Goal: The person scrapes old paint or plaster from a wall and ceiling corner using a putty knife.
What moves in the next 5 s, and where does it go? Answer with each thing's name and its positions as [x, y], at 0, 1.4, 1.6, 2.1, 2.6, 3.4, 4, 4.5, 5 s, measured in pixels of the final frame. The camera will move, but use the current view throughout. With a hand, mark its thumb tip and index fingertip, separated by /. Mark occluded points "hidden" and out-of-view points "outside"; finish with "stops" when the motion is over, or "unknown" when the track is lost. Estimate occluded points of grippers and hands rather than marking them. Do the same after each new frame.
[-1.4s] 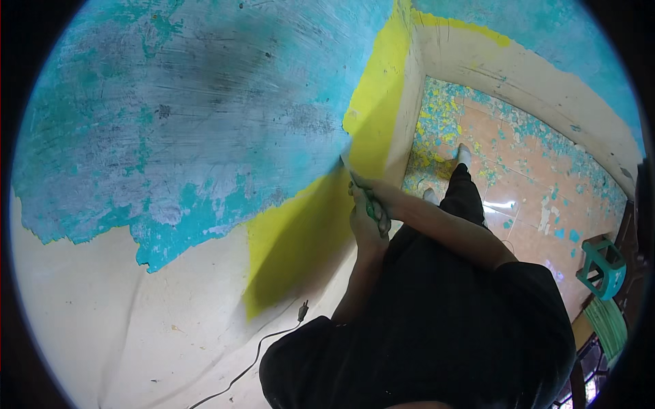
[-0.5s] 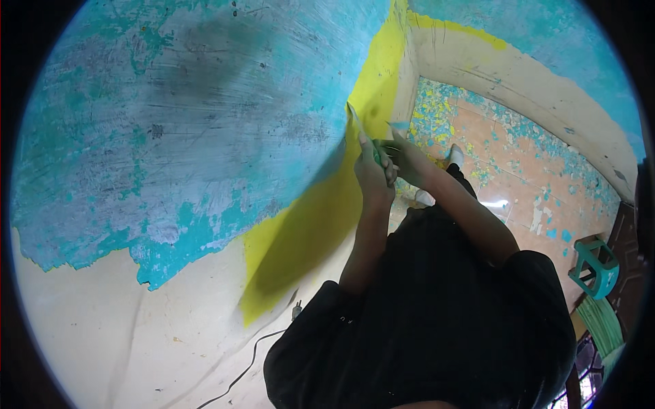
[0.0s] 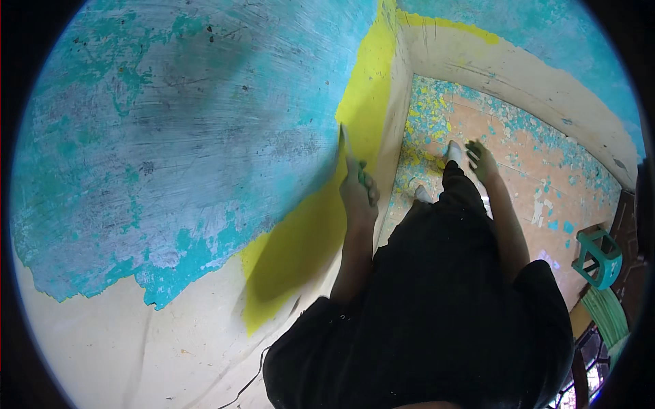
putty knife with green handle: [354, 164] [360, 182] [355, 185] [359, 158] [361, 148] [357, 150] [367, 108] [358, 145] [357, 166]
left hand: [347, 159]/[365, 168] [358, 181]/[375, 178] [350, 182]/[367, 182] [353, 161]/[371, 164] [353, 149]/[373, 155] [356, 156]/[374, 161] [360, 107]/[382, 114] [352, 145]/[374, 148] [352, 165]/[372, 164]
right hand: [478, 140]/[469, 141] [318, 83]/[323, 28] [322, 75]/[326, 26] [335, 53]/[329, 28] [374, 148]/[365, 129] [364, 148]/[362, 159] [369, 101]/[365, 117] [365, 137]/[354, 140] [365, 155]/[355, 167]

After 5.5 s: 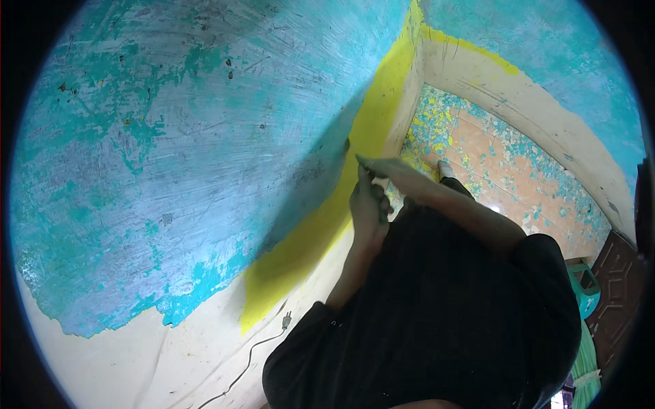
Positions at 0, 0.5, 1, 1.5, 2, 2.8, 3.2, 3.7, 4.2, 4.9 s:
putty knife with green handle: [364, 172] [354, 199] [336, 222] [336, 213] [360, 197] [340, 223] [360, 196] [345, 212] [352, 200] [354, 192]
left hand: [361, 168]/[380, 171] [353, 199]/[367, 204] [330, 214]/[339, 215] [328, 207]/[340, 207] [357, 188]/[369, 191] [333, 215]/[352, 217] [359, 188]/[367, 188] [346, 223]/[353, 215] [353, 206]/[368, 215] [355, 197]/[369, 205]
right hand: [367, 162]/[361, 176] [354, 186]/[354, 199] [341, 198]/[333, 210] [342, 195]/[333, 205] [354, 186]/[349, 189] [346, 201]/[340, 214] [357, 180]/[353, 190] [344, 222]/[347, 202] [349, 204]/[355, 186] [349, 196]/[355, 179]

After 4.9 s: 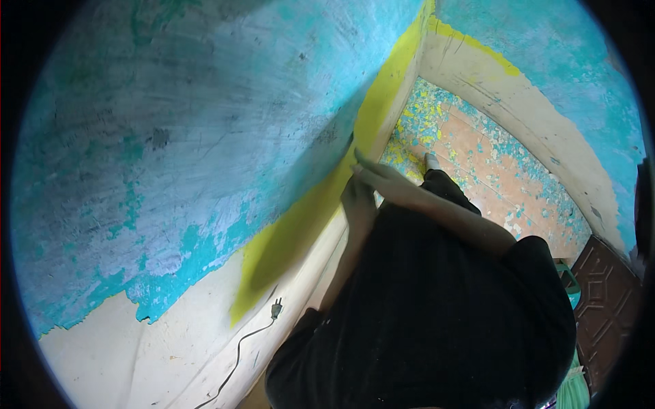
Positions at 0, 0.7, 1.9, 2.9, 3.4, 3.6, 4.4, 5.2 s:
putty knife with green handle: [356, 168] [352, 175] [356, 153] [371, 140] [374, 132] [379, 106] [375, 120] [387, 103]
left hand: [357, 174]/[369, 184] [353, 185]/[368, 194] [356, 165]/[371, 167] [366, 145]/[385, 159] [370, 137]/[388, 153] [371, 116]/[387, 129] [371, 121]/[386, 138] [385, 103]/[399, 122]
right hand: [355, 170]/[357, 155] [362, 174]/[356, 159] [365, 158]/[355, 141] [378, 128]/[366, 123] [384, 132]/[368, 134] [384, 109]/[373, 120] [381, 118]/[366, 121] [395, 100]/[382, 105]

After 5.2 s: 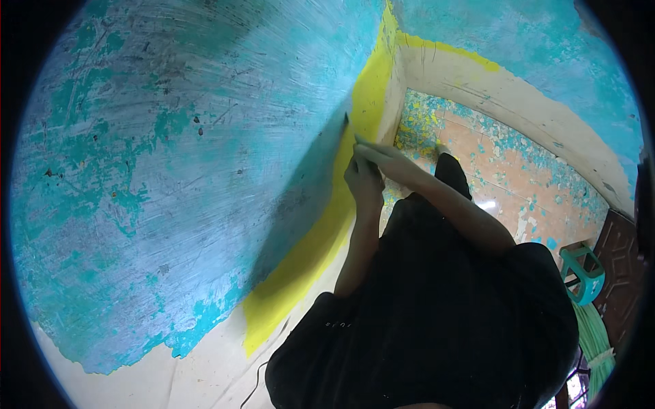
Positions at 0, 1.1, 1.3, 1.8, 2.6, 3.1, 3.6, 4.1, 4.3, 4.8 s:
putty knife with green handle: [357, 148] [360, 128] [360, 132] [360, 134] [364, 116] [367, 104] [366, 119] [368, 117] [373, 96] [355, 197]
left hand: [356, 149]/[372, 163] [358, 129]/[376, 146] [360, 134]/[378, 150] [359, 132]/[374, 145] [362, 121]/[376, 131] [362, 106]/[379, 119] [364, 123]/[381, 136] [367, 119]/[383, 128] [358, 108]/[371, 118] [353, 192]/[361, 191]
right hand: [361, 146]/[354, 150] [365, 124]/[358, 137] [368, 126]/[359, 136] [368, 123]/[358, 131] [367, 113]/[357, 122] [368, 103]/[364, 118] [370, 113]/[365, 127] [370, 105]/[363, 117] [368, 102]/[358, 112] [361, 173]/[351, 175]

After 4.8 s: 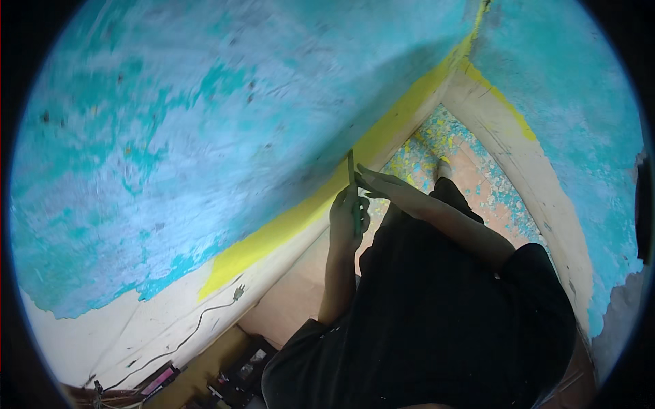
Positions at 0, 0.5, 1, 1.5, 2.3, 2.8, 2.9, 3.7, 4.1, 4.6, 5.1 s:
putty knife with green handle: [353, 190] [340, 194] [347, 178] [356, 176] [373, 161] [373, 163] [374, 159] [376, 162] [365, 172] [360, 173] [366, 171]
left hand: [353, 186]/[360, 187] [337, 190]/[347, 193] [339, 177]/[347, 178] [356, 175]/[364, 176] [373, 157]/[381, 162] [370, 159]/[382, 156] [370, 154]/[382, 151] [378, 159]/[389, 159] [364, 168]/[375, 168] [359, 171]/[367, 169] [364, 169]/[372, 168]
right hand: [370, 173]/[358, 167] [347, 179]/[339, 181] [355, 165]/[344, 175] [366, 164]/[355, 171] [380, 149]/[372, 157] [386, 144]/[375, 158] [387, 142]/[377, 157] [388, 149]/[377, 159] [372, 155]/[364, 169] [356, 158]/[356, 166] [358, 159]/[359, 163]

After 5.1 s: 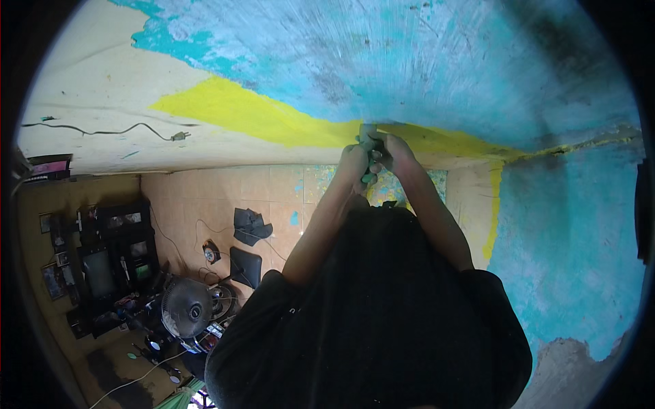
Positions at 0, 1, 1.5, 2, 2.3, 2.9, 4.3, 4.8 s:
putty knife with green handle: [368, 147] [357, 150] [352, 146] [353, 144] [351, 148] [347, 153] [173, 68] [174, 67]
left hand: [372, 143]/[377, 149] [359, 146]/[365, 150] [353, 141]/[360, 146] [355, 140]/[360, 148] [352, 142]/[358, 151] [346, 147]/[356, 160] [177, 97]/[197, 95] [175, 99]/[194, 101]
right hand: [370, 135]/[368, 138] [360, 138]/[359, 143] [356, 131]/[355, 137] [353, 128]/[353, 135] [351, 126]/[350, 137] [347, 129]/[348, 143] [174, 73]/[187, 82] [166, 73]/[179, 83]

